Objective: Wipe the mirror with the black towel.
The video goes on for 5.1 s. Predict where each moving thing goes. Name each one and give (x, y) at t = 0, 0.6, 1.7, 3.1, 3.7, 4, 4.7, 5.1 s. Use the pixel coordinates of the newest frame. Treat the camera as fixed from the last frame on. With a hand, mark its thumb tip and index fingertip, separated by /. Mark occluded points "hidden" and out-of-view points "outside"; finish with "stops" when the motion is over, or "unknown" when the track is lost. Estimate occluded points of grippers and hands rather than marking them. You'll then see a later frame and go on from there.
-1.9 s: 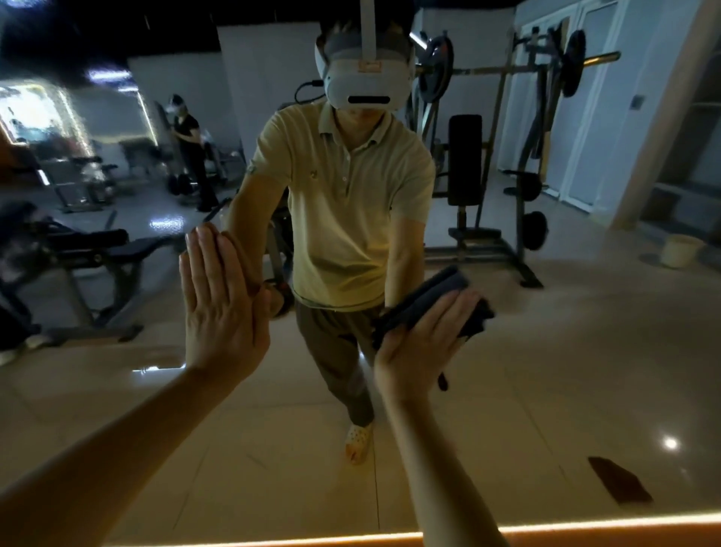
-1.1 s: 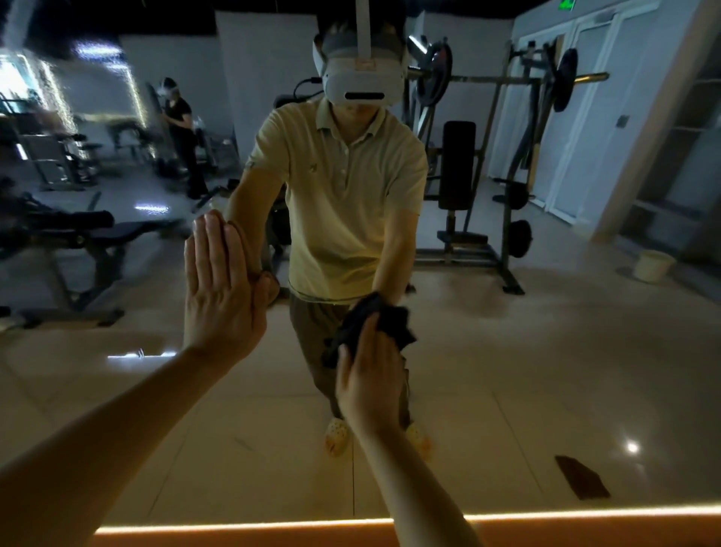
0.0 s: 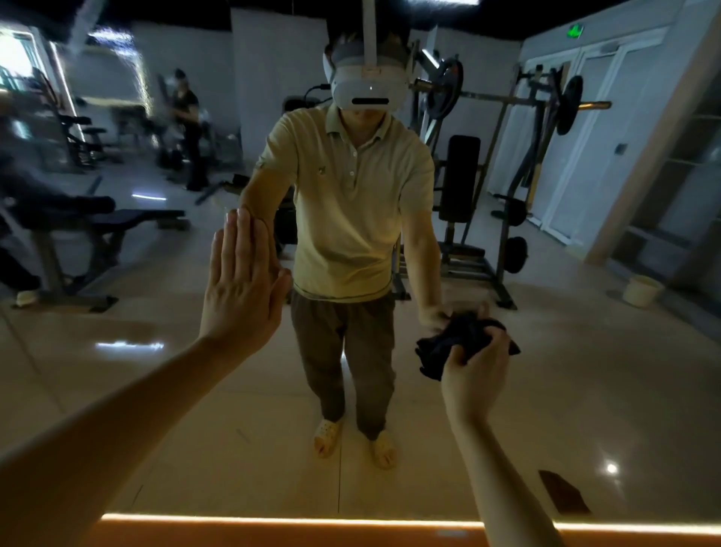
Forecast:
black towel: (463, 343) (362, 184) (217, 258) (263, 56) (246, 1) (287, 28) outside outside
left hand: (283, 270)/(252, 219) (230, 270)/(234, 208) (131, 224)/(123, 157) (217, 75)/outside (253, 65)/outside (251, 73)/outside outside outside
right hand: (460, 349)/(477, 329) (351, 200)/(354, 153) (218, 292)/(169, 268) (285, 24)/(299, 16) outside (336, 23)/(327, 2) outside outside

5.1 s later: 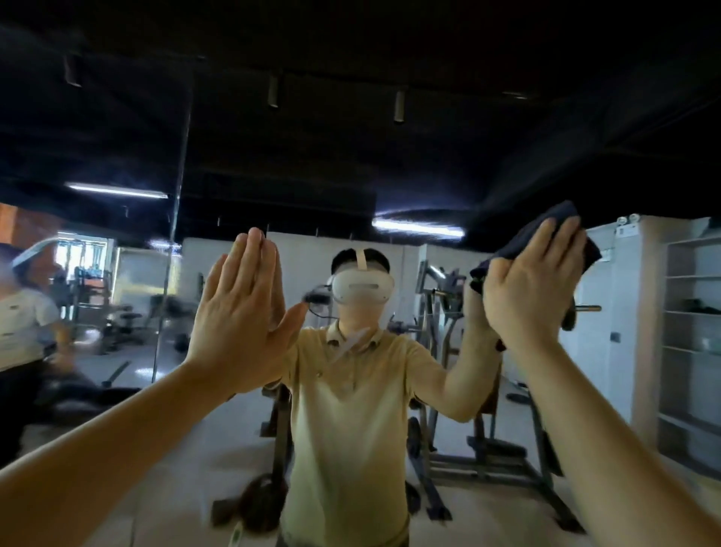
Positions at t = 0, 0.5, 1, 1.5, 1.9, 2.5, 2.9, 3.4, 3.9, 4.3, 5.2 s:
black towel: (539, 250) (314, 314) (364, 320) (516, 363) (315, 406) (276, 449) (546, 434) (368, 433) (240, 468) (283, 323) (175, 482)
left hand: (302, 303)/(262, 241) (245, 317)/(221, 263) (269, 331)/(235, 274) (291, 333)/(236, 275) (276, 330)/(234, 274) (270, 347)/(237, 288) (317, 393)/(268, 333) (277, 397)/(268, 335) (147, 420)/(108, 370) (138, 453)/(94, 391) (116, 469)/(96, 392)
right hand: (509, 259)/(553, 225) (293, 343)/(302, 291) (330, 348)/(365, 301) (487, 375)/(541, 353) (310, 457)/(297, 395) (261, 509)/(242, 445) (523, 457)/(570, 425) (359, 478)/(346, 422) (228, 519)/(202, 476) (258, 360)/(261, 304) (160, 533)/(124, 492)

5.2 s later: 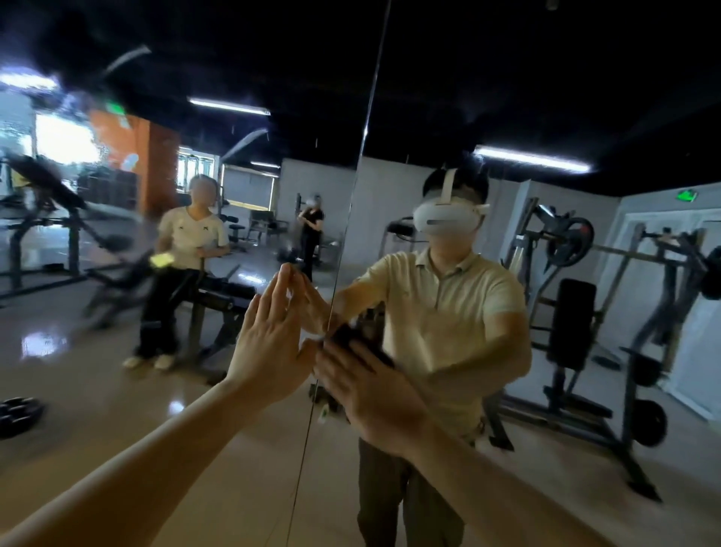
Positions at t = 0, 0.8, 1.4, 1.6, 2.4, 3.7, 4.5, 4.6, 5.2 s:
black towel: (351, 355) (421, 261) (411, 315) (523, 303) (427, 368) (574, 542) (409, 481) (373, 477) (367, 478)
left hand: (311, 336)/(297, 272) (316, 342)/(296, 269) (315, 335)/(295, 276) (323, 339)/(297, 276) (337, 355)/(308, 299) (361, 443)/(363, 384) (360, 439)/(361, 385) (358, 442)/(360, 383) (352, 429)/(362, 384)
right hand: (341, 389)/(317, 354) (411, 301)/(401, 248) (392, 347)/(395, 297) (491, 321)/(549, 289) (394, 383)/(430, 349) outside (379, 488)/(408, 462) (345, 506)/(353, 466) (345, 509)/(348, 466)

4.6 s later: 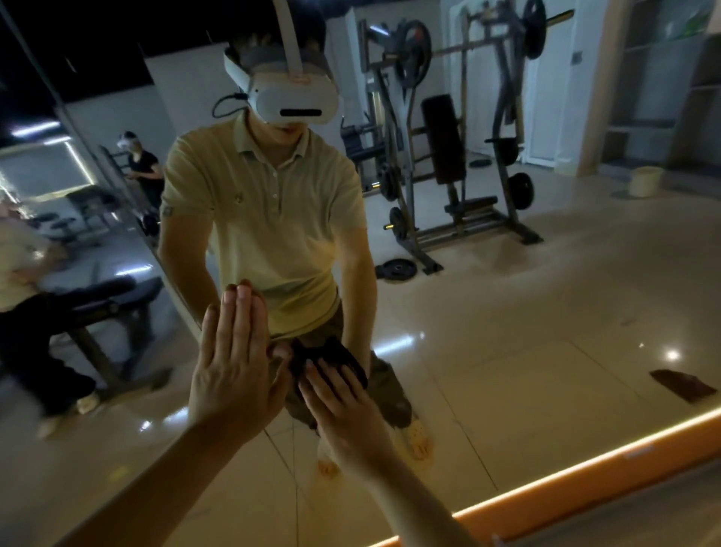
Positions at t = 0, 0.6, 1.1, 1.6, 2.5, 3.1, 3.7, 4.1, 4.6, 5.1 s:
black towel: (327, 367) (322, 371) (395, 320) (260, 236) (86, 186) outside outside outside outside outside
left hand: (289, 348)/(249, 293) (274, 341)/(251, 291) (284, 339)/(251, 294) (149, 386)/(109, 337) outside outside outside outside outside outside
right hand: (315, 407)/(300, 371) (317, 409)/(295, 375) (367, 354)/(385, 307) (248, 290)/(223, 229) (106, 254)/(25, 168) outside outside outside outside outside

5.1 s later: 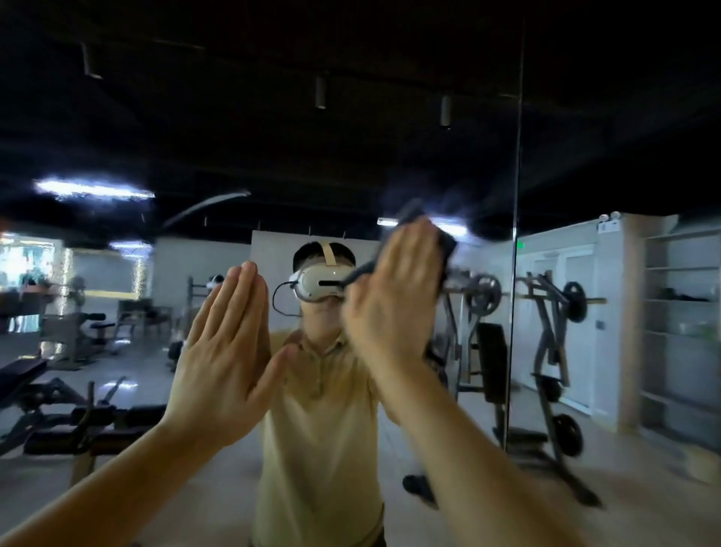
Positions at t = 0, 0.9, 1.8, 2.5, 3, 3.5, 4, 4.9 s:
black towel: (403, 248) (309, 288) (497, 230) (481, 293) (313, 377) (278, 417) (473, 436) (405, 543)
left hand: (289, 338)/(256, 276) (236, 309)/(219, 260) (251, 334)/(220, 268) (263, 337)/(220, 266) (181, 482)/(157, 400) (202, 473)/(175, 398) (237, 472)/(172, 397) outside/(179, 489)
right hand: (365, 273)/(409, 227) (296, 334)/(287, 270) (471, 237)/(517, 216) (455, 316)/(496, 279) (295, 418)/(290, 358) (226, 462)/(254, 395) (445, 473)/(484, 424) outside/(416, 520)

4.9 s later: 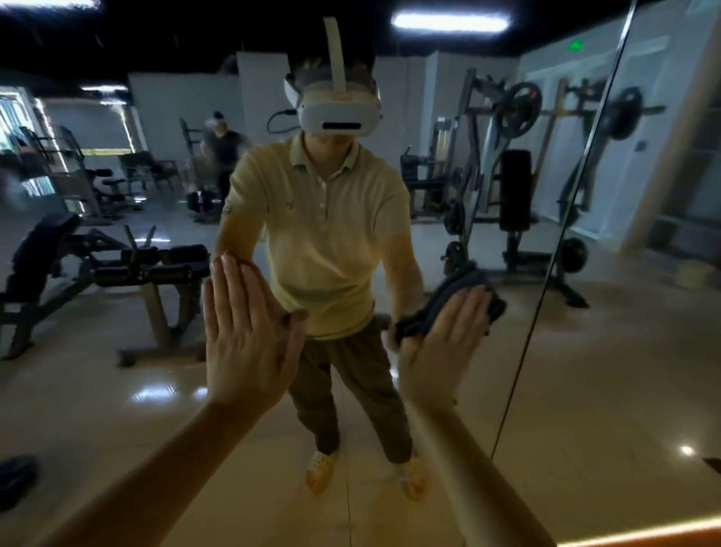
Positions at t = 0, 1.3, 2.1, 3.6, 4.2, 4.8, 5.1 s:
black towel: (453, 303) (481, 369) (314, 374) (249, 362) (248, 422) (212, 368) (235, 344)
left hand: (299, 317)/(241, 265) (311, 375)/(285, 318) (297, 380)/(284, 322) (151, 393)/(130, 331) (137, 393)/(95, 323) (135, 392)/(103, 329) (221, 374)/(214, 371)
right hand: (420, 320)/(463, 287) (460, 378)/(497, 365) (295, 408)/(290, 367) (255, 392)/(219, 361) (254, 447)/(218, 433) (224, 404)/(176, 378) (248, 357)/(220, 315)

